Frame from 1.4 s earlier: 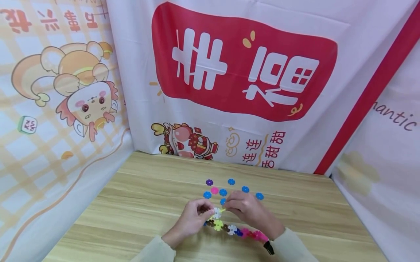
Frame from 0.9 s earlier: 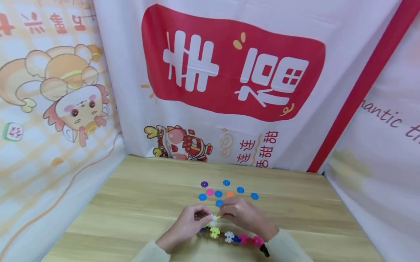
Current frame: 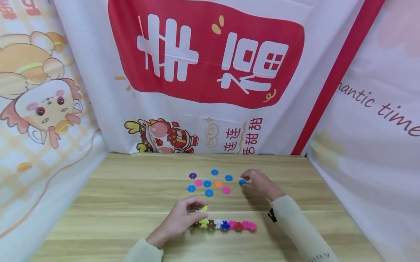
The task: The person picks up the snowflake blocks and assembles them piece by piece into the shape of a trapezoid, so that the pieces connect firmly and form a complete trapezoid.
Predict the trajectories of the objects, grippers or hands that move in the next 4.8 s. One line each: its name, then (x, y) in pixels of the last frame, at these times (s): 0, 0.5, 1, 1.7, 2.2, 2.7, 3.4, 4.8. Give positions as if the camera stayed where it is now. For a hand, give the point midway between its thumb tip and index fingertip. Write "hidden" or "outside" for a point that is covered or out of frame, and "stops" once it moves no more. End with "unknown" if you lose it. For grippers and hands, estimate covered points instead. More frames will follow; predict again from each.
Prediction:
multicolored snowflake block chain: (218, 224) (217, 224) (217, 219) (218, 212) (219, 207) (220, 206) (219, 205) (218, 218)
yellow snowflake block: (204, 209) (203, 208) (203, 203) (207, 195) (208, 193) (209, 192) (209, 192) (205, 209)
blue snowflake block: (243, 182) (242, 182) (244, 185) (230, 176) (218, 183) (214, 187) (213, 188) (209, 202)
left hand: (204, 208) (203, 207) (204, 203) (207, 196) (209, 192) (209, 192) (209, 191) (205, 201)
right hand: (238, 182) (237, 183) (240, 183) (228, 178) (217, 184) (212, 188) (210, 188) (225, 185)

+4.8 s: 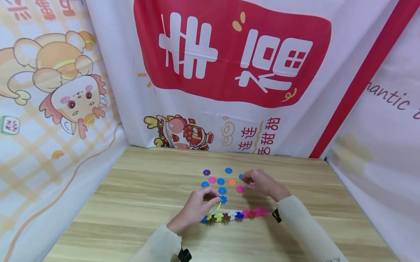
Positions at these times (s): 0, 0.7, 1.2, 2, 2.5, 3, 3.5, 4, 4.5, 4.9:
multicolored snowflake block chain: (231, 215) (230, 215) (230, 214) (231, 212) (232, 211) (231, 213) (232, 216) (228, 219) (224, 219) (223, 220)
blue snowflake block: (223, 199) (223, 199) (222, 197) (223, 194) (224, 194) (224, 195) (223, 198) (219, 200) (215, 202) (214, 202)
pink snowflake block: (240, 189) (239, 191) (235, 187) (232, 185) (229, 186) (228, 188) (226, 192) (222, 195) (217, 193) (215, 193)
right hand: (239, 184) (235, 191) (232, 187) (229, 186) (226, 187) (224, 188) (223, 191) (219, 196) (220, 189) (219, 189)

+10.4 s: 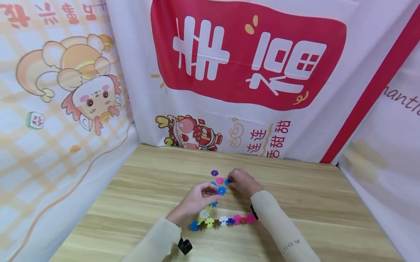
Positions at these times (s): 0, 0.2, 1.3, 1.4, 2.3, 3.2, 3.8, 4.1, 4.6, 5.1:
blue snowflake block: (228, 182) (228, 186) (232, 190) (231, 190) (228, 189) (226, 190) (228, 188) stops
orange snowflake block: hidden hidden hidden hidden hidden (240, 184) (239, 183) (239, 185) (244, 192) (243, 192)
left hand: (217, 192) (217, 190) (219, 188) (219, 188) (217, 186) (221, 190) (222, 188) (223, 188) (225, 189) (227, 189)
right hand: (225, 182) (226, 187) (229, 191) (228, 191) (225, 189) (235, 186) (235, 185) (235, 187) (241, 192) (241, 193)

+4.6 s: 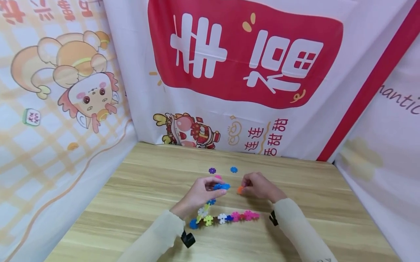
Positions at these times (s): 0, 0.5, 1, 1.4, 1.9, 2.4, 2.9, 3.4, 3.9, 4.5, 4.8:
multicolored snowflake block chain: (221, 219) (221, 219) (221, 219) (219, 219) (218, 219) (216, 217) (209, 220) stops
yellow snowflake block: (207, 207) (207, 206) (208, 207) (207, 207) (203, 207) (199, 208) (195, 208) stops
blue snowflake block: (212, 201) (213, 201) (213, 202) (213, 202) (211, 201) (206, 202) (200, 203) stops
blue snowflake block: (218, 187) (219, 188) (220, 188) (220, 187) (216, 186) (215, 186) (207, 188) (205, 188) (204, 187) (207, 187) hidden
blue snowflake block: (226, 186) (227, 187) (228, 188) (227, 189) (223, 187) (222, 187) (214, 188) (212, 188) (211, 187) hidden hidden
orange snowflake block: (241, 190) (240, 190) (236, 188) (234, 188) (231, 186) (228, 186) (222, 188) stops
pink snowflake block: (218, 178) (218, 178) (218, 178) (218, 178) (218, 178) (218, 178) (218, 178) (218, 178) (226, 185) (237, 194) (237, 192)
left hand: (223, 187) (224, 187) (225, 188) (226, 189) (222, 187) (221, 187) (214, 189) (212, 186) (212, 186) (216, 186) (217, 185)
right hand: (239, 189) (238, 191) (235, 188) (232, 187) (229, 186) (228, 186) (224, 187) (216, 177) (214, 181) (233, 191) (233, 192)

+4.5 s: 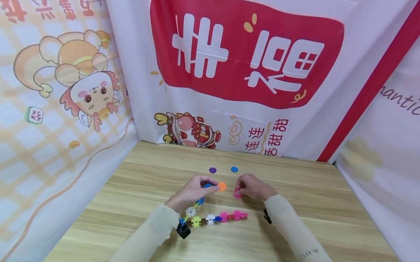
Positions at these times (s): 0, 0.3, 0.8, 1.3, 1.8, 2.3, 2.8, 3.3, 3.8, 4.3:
yellow snowflake block: (195, 206) (195, 206) (195, 206) (195, 206) (196, 206) (196, 209) (198, 210) (195, 212) (190, 213) (190, 215)
blue snowflake block: (200, 201) (200, 201) (200, 201) (200, 201) (200, 200) (199, 202) (201, 202) (197, 204) (191, 206) (191, 207)
blue snowflake block: (207, 186) hidden hidden hidden hidden (207, 191) (208, 191) (201, 192) (195, 193) (194, 194)
orange snowflake block: (222, 186) (221, 186) (222, 187) (221, 186) (222, 184) (220, 184) (220, 183) (214, 182) (205, 181) (204, 181)
pink snowflake block: (238, 194) (237, 192) (230, 191) (227, 190) (226, 188) (225, 188) (225, 187) (220, 185) (211, 185) (209, 184)
left hand: (216, 185) (217, 184) (219, 185) (217, 182) (218, 181) (217, 181) (216, 180) (214, 185) (205, 184) (206, 185)
right hand: (233, 191) (234, 192) (228, 195) (225, 193) (223, 191) (222, 190) (222, 189) (218, 188) (211, 181) (205, 182)

